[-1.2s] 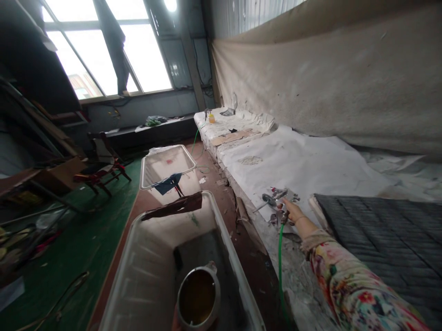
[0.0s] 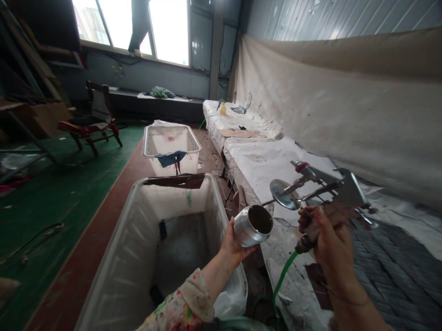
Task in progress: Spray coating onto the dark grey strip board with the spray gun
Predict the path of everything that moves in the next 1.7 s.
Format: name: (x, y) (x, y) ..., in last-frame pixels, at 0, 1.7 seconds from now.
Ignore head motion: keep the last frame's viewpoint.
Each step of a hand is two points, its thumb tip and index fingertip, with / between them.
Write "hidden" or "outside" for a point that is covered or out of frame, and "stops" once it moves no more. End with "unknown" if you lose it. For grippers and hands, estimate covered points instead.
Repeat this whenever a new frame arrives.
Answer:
silver spray gun with red nozzle: (335, 193) (291, 219)
right hand: (316, 210)/(306, 210) (276, 236)/(271, 238)

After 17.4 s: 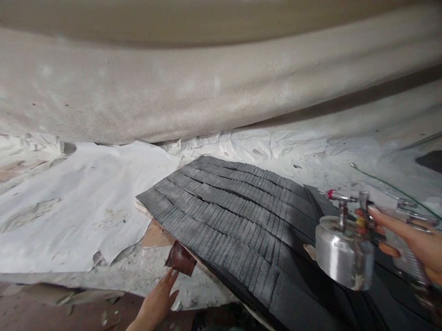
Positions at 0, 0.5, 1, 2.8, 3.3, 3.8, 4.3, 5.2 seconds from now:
silver metal paint cup: hidden (309, 230) (284, 216) hidden (233, 187) (230, 183) (221, 186) (230, 190)
silver spray gun with red nozzle: hidden (341, 191) (312, 178) hidden (249, 153) (244, 151) (234, 153) (244, 158)
left hand: (173, 291)/(178, 272) (158, 264)/(160, 257) (125, 240)/(113, 240) stops

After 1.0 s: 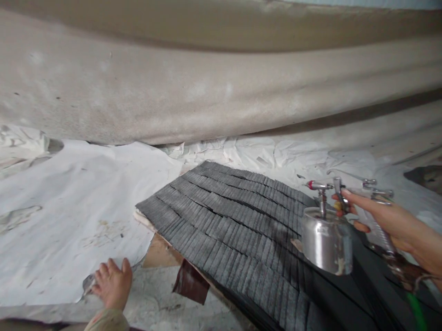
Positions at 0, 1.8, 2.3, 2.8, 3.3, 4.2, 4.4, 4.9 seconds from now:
silver metal paint cup: (327, 241) hidden (261, 203) (254, 198) (247, 202) (256, 207) (261, 213) (278, 217)
silver spray gun with red nozzle: (360, 200) hidden (280, 167) (273, 163) (263, 166) (274, 172) (278, 177) (298, 183)

